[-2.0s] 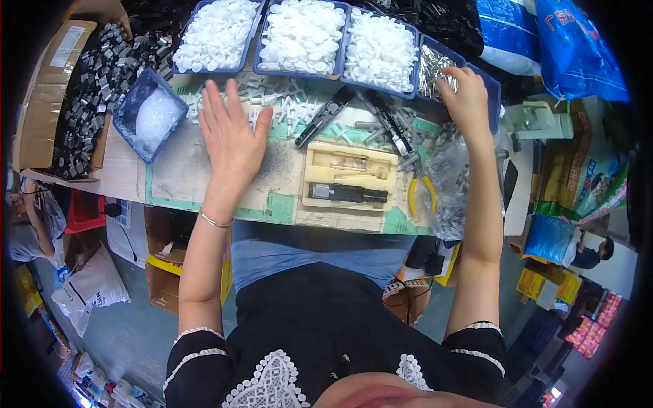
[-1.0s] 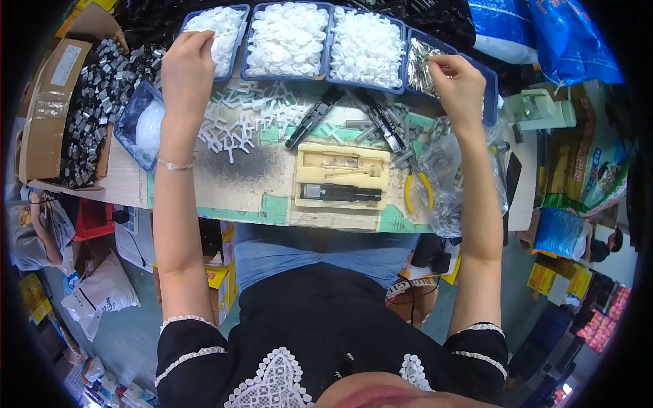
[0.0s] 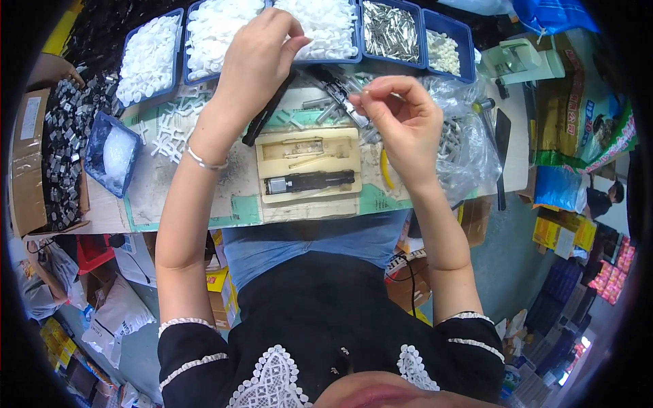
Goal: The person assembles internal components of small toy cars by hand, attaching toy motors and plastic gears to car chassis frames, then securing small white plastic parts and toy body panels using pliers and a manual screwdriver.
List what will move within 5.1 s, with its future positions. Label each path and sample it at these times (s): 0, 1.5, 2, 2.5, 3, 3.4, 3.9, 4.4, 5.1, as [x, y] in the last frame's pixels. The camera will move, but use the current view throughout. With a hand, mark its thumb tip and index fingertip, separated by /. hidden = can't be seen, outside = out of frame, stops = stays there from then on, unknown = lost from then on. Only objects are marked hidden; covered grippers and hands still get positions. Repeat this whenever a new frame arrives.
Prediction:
small white plastic gear: [303, 43] [295, 180] stops
small white plastic gear: hidden hidden hidden hidden [246, 67] [311, 123] [313, 142] [310, 141] [305, 146]
thin metal axle pin: [359, 94] [300, 179] hidden hidden hidden hidden hidden hidden hidden
thin metal axle pin: hidden hidden hidden hidden [402, 25] [332, 90] [313, 131] [321, 135] [317, 140]
left hand: [306, 45]/[298, 39] [287, 201]/[290, 186] [301, 191]/[287, 196] [224, 47]/[216, 44] [247, 67]/[245, 66] [299, 116]/[303, 122] [297, 132]/[306, 138] [300, 135]/[306, 139] [291, 140]/[299, 144]
right hand: [365, 97]/[369, 93] [312, 177]/[307, 172] [390, 39]/[398, 34] [392, 38]/[393, 37] [402, 26]/[402, 22] [334, 100]/[353, 106] [317, 136]/[342, 145] [320, 137]/[335, 139] [321, 141]/[348, 137]

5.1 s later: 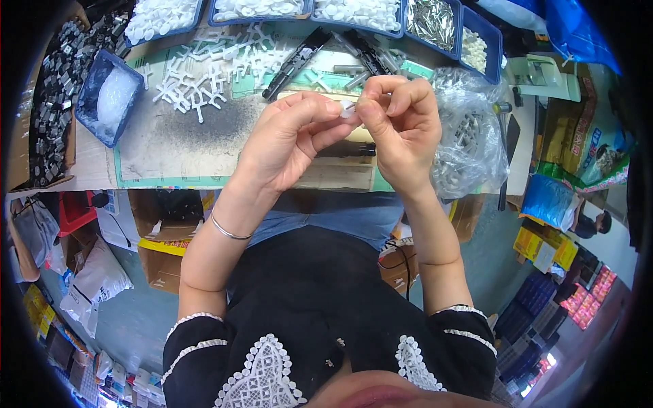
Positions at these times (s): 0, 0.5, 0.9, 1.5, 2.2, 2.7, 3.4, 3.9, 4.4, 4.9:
small white plastic gear: [347, 108] [341, 128] [333, 158] [318, 147] [323, 150] stops
small white plastic gear: hidden hidden hidden hidden hidden hidden [330, 90] [334, 97] [336, 139] [343, 147]
thin metal axle pin: [355, 105] [344, 125] [333, 153] [323, 146] hidden hidden hidden hidden hidden hidden
thin metal axle pin: hidden hidden hidden hidden hidden [433, 17] [338, 93] [340, 100] [335, 125] [344, 144]
left hand: [323, 101]/[330, 107] [334, 135]/[321, 91] [310, 169]/[317, 123] [328, 191]/[326, 160] [237, 93]/[224, 72] outside [315, 82]/[321, 83] [319, 92]/[322, 93] [338, 145]/[327, 138] [324, 168]/[315, 127]
right hand: [361, 107]/[388, 109] [352, 134]/[360, 127] [343, 168]/[344, 161] [338, 163]/[337, 153] [428, 30]/[431, 27] [438, 18]/[436, 13] [344, 97]/[370, 107] [350, 116]/[361, 123] [359, 137]/[352, 118] [353, 155]/[359, 151]

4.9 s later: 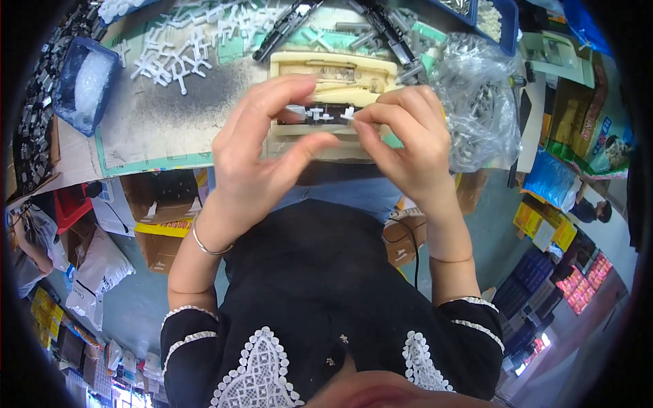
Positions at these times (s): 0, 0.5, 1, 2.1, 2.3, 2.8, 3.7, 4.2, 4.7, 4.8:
small white plastic gear: [349, 114] [334, 115] [329, 110] [335, 113] [335, 113] [335, 113] hidden hidden hidden hidden
thin metal axle pin: [350, 110] [335, 113] hidden hidden hidden hidden hidden hidden hidden hidden
gray plastic tube piece: hidden hidden hidden [377, 48] [354, 41] [298, 42] [338, 42] [284, 60] [305, 65] [291, 75]
white cross-shaped plastic piece: hidden hidden hidden hidden [196, 51] [204, 70] [86, 90] [232, 74] [254, 66] [257, 72]
left hand: [327, 139]/[316, 90] [312, 143]/[317, 121] [324, 156]/[330, 130] [203, 76]/[204, 58] [188, 71]/[191, 54] [206, 85]/[205, 60] [83, 98]/[83, 88] [205, 86]/[201, 66] [223, 78]/[222, 59] [241, 84]/[241, 65]
right hand: [360, 123]/[368, 118] [349, 125]/[353, 121] [344, 130]/[345, 115] [395, 63]/[385, 40] [364, 54]/[352, 28] [321, 50]/[306, 27] [337, 73]/[346, 35] [301, 106]/[298, 48] [322, 108]/[316, 62] [316, 110]/[310, 65]

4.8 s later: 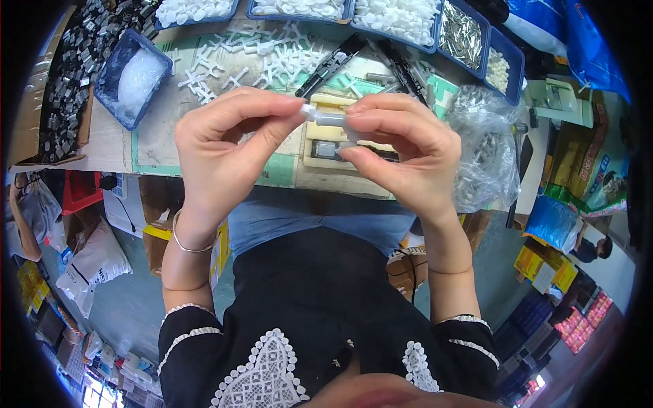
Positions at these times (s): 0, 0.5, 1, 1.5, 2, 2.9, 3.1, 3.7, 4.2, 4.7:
gray plastic tube piece: [335, 119] [353, 142] [372, 148] [391, 158] [386, 161] [378, 158] stops
white cross-shaped plastic piece: [310, 112] [343, 128] [388, 148] [402, 158] [384, 155] [358, 151] stops
left hand: [293, 118]/[297, 103] [326, 150]/[343, 131] [334, 154]/[352, 143] [351, 165]/[372, 151] [359, 170]/[379, 152] [333, 170]/[344, 156] [339, 171]/[350, 154] [336, 145]/[340, 119] outside outside
right hand: [351, 150]/[352, 114] [364, 154]/[354, 121] [378, 159]/[382, 120] [399, 164]/[400, 138] [386, 169]/[388, 147] [389, 178]/[393, 166] [388, 178]/[390, 164] [414, 164]/[424, 147] [437, 144]/[441, 131] [424, 131]/[425, 120]

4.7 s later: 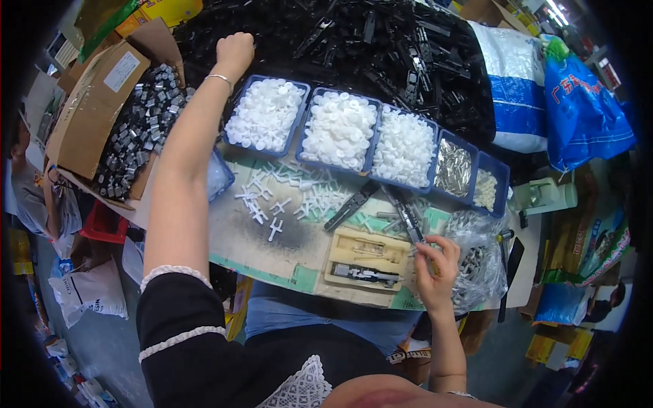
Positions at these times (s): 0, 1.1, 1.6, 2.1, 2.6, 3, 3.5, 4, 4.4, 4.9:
black chassis cover panel: hidden [389, 293] [373, 273] [379, 274] [376, 272] [376, 272] [374, 271] [376, 270] [351, 259] [351, 256]
mallet with yellow and black head: [504, 236] [504, 236] [507, 236] [530, 249] [417, 276] [433, 288] [424, 290] [437, 276] [372, 269] [361, 273]
left hand: [246, 45]/[245, 46] [359, 293]/[382, 285] [354, 279]/[364, 266] [362, 279]/[368, 268] [362, 274]/[361, 269] [359, 278]/[363, 267] [360, 277]/[361, 266] [360, 277]/[364, 264] [357, 308]/[356, 305] [361, 307]/[360, 306]
right hand: [420, 254]/[421, 246] [381, 304]/[384, 295] [503, 241]/[509, 232] [519, 258]/[534, 240] [414, 290]/[415, 275] [421, 295]/[426, 276] [416, 296]/[418, 280] [430, 287]/[427, 283] [377, 281]/[378, 273] [366, 284]/[368, 267]

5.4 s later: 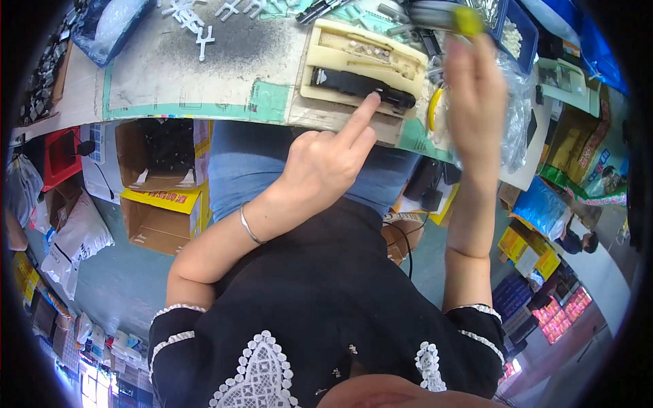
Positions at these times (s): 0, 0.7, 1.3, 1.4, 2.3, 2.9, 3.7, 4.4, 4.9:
black toy car chassis: [361, 90] [379, 74] [366, 86] [368, 91] hidden hidden hidden hidden hidden
black toy car chassis: [436, 33] [436, 33] [436, 33] [436, 33] [436, 33] [418, 11] [361, 87] [332, 80] [332, 80]
black chassis cover panel: [361, 86] [391, 70] [380, 83] [381, 88] hidden hidden hidden hidden hidden
mallet with yellow and black head: [445, 17] [529, 99] stops
yellow-handled pliers: [438, 100] [437, 101] [426, 135] [419, 132] [446, 111] [450, 121] stops
small metal toy motor: hidden hidden hidden hidden hidden hidden hidden [100, 5] [86, 59]
left hand: [341, 145]/[353, 138] [389, 95]/[386, 60] [389, 95]/[391, 67] [390, 105]/[396, 72] [187, 154]/[191, 146] [206, 71]/[197, 57] outside [105, 6]/outside [93, 48]/[80, 55]
right hand: [446, 44]/[444, 31] [444, 105]/[457, 103] [420, 166]/[433, 174] [414, 162]/[426, 169] [440, 115]/[456, 115] [434, 53]/[435, 41] [317, 95]/[328, 91] [334, 103]/[340, 100] [334, 101]/[340, 98]

